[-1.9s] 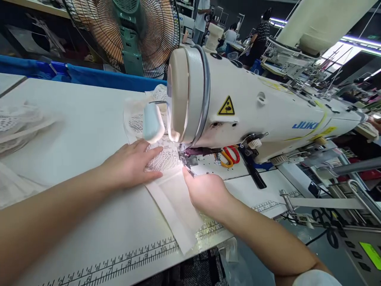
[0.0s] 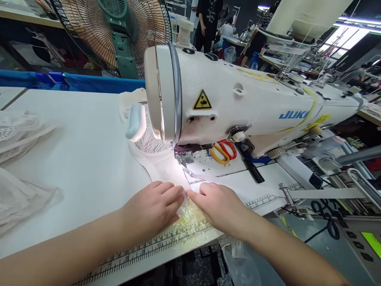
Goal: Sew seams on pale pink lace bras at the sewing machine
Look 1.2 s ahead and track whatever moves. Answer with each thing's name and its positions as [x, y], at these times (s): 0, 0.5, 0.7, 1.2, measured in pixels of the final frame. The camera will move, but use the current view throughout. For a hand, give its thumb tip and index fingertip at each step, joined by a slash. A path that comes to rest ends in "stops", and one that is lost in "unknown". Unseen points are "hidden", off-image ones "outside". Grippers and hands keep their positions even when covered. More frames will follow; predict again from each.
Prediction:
pale pink lace bra: [152, 149] [147, 141] [146, 139] [126, 109]
left hand: [174, 211]/[185, 202] [170, 191]/[180, 187] [169, 186]/[179, 184] [160, 169]/[174, 173]
right hand: [203, 202]/[188, 194] [199, 191]/[184, 181] [200, 190]/[182, 176] [194, 196]/[180, 166]

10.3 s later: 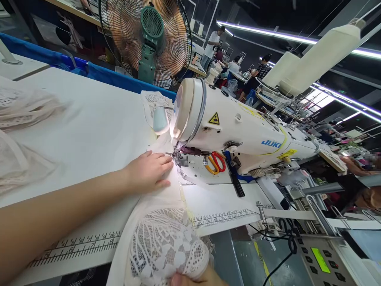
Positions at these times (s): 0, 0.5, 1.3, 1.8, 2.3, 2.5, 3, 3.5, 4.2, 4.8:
pale pink lace bra: [164, 226] [160, 216] [147, 202] [143, 203] [137, 199] [126, 203] [127, 235] [127, 212] [129, 189] [126, 181]
left hand: [169, 181]/[172, 167] [168, 179]/[172, 171] [176, 176]/[172, 177] [173, 181]/[174, 172] [167, 179]/[170, 165] [163, 176]/[171, 168] [166, 205]/[177, 203] [167, 192]/[177, 193] [166, 169]/[173, 173] [165, 156]/[167, 160]

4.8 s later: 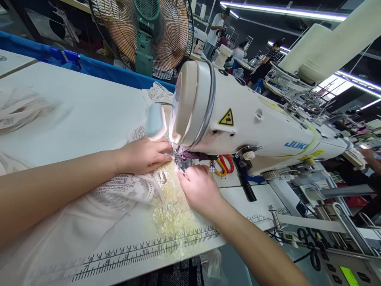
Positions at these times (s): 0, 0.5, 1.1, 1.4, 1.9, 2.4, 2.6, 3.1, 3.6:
pale pink lace bra: [122, 191] [128, 195] [145, 200] [148, 198] [149, 200] [149, 199] [150, 198] [151, 196] [153, 193]
left hand: [166, 160]/[169, 163] [169, 172]/[154, 178] [154, 179]/[161, 179] [159, 174]/[165, 172] [157, 175]/[164, 174] [163, 173]/[168, 173] [163, 173]/[167, 173] [164, 170]/[169, 167] [162, 167]/[168, 165]
right hand: [189, 184]/[183, 182] [167, 228]/[169, 194] [174, 205]/[172, 211] [176, 200]/[174, 193] [179, 204]/[173, 172] [180, 203]/[175, 169] [181, 197]/[172, 179] [184, 195]/[178, 193] [184, 194]/[178, 188]

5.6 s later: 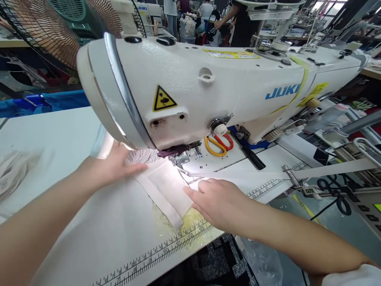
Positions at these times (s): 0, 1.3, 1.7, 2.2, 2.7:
pale pink lace bra: [152, 167] [139, 157] [127, 151] [114, 141] [111, 134]
left hand: [145, 160]/[137, 151] [167, 186]/[175, 181] [161, 175]/[171, 170] [161, 169]/[166, 163] outside
right hand: [197, 204]/[189, 195] [200, 195]/[176, 174] [199, 202]/[176, 174] [182, 193]/[176, 173] [183, 194]/[178, 179]

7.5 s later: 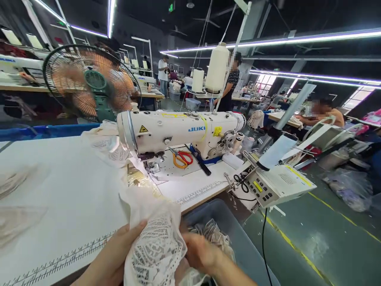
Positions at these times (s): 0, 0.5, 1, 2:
pale pink lace bra: [154, 238] [156, 228] [142, 236] [148, 222]
left hand: [158, 221]/[157, 227] [152, 190]/[152, 191] [129, 174]/[127, 181] [140, 186]/[146, 180]
right hand: [203, 224]/[169, 240] [166, 256]/[157, 250] [147, 255]/[139, 256] [154, 232]/[145, 232]

